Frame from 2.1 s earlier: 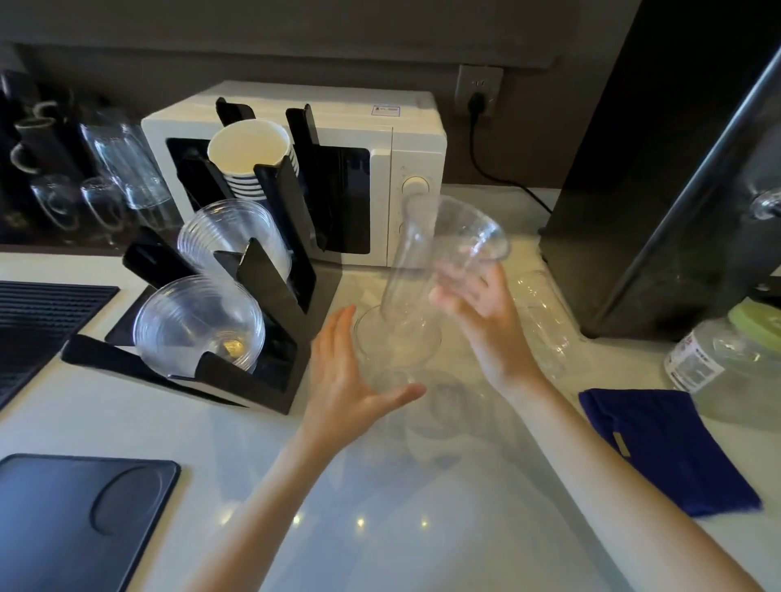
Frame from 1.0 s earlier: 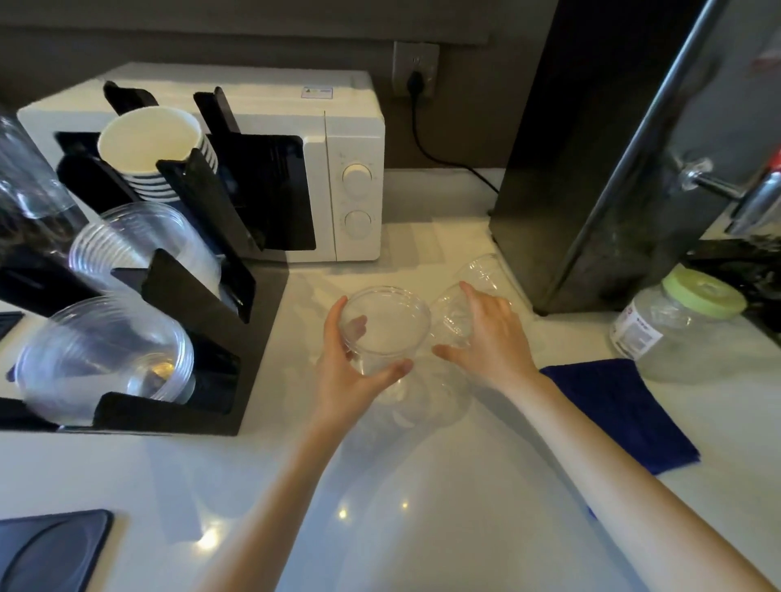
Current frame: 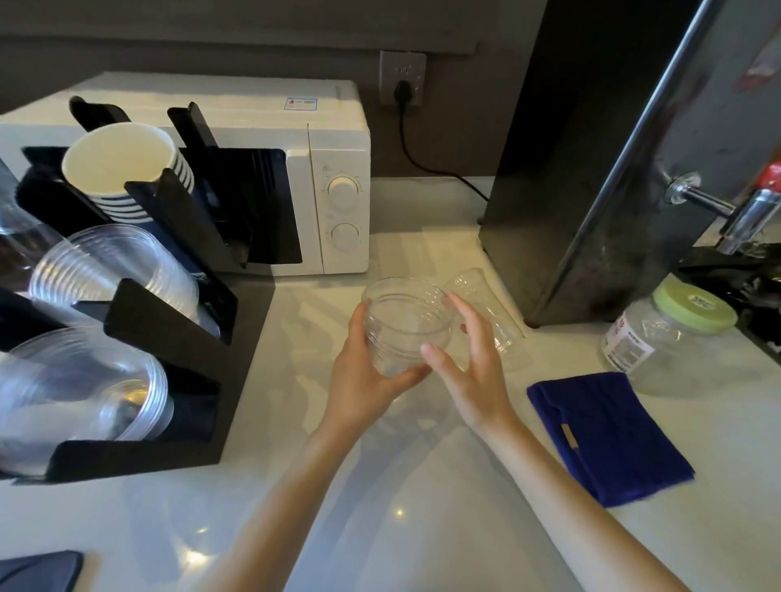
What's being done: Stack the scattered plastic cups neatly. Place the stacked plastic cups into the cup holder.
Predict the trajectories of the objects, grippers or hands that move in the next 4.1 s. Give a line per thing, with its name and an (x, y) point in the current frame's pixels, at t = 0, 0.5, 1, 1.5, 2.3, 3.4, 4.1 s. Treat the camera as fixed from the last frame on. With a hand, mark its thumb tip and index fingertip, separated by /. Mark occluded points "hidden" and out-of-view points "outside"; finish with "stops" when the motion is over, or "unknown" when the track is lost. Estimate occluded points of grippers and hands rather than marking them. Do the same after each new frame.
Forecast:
clear plastic cup: (402, 342) (404, 345) (409, 342) (418, 342) (357, 320) outside (31, 388)
clear plastic cup: (403, 336) (406, 338) (412, 335) (419, 337) (354, 317) outside (13, 388)
clear plastic cup: (406, 325) (406, 333) (411, 330) (420, 331) (357, 309) outside (24, 379)
clear plastic cup: (486, 310) (470, 302) (481, 232) (424, 293) (357, 302) outside (22, 374)
left hand: (434, 366)/(386, 297) (432, 369)/(376, 297) (437, 367)/(385, 293) (448, 370)/(396, 298) (389, 341)/(314, 257) outside (33, 465)/outside
right hand: (424, 343)/(446, 290) (457, 311)/(486, 284) (488, 235)/(534, 206) (426, 322)/(473, 258) (397, 301)/(396, 265) outside (56, 395)/(87, 333)

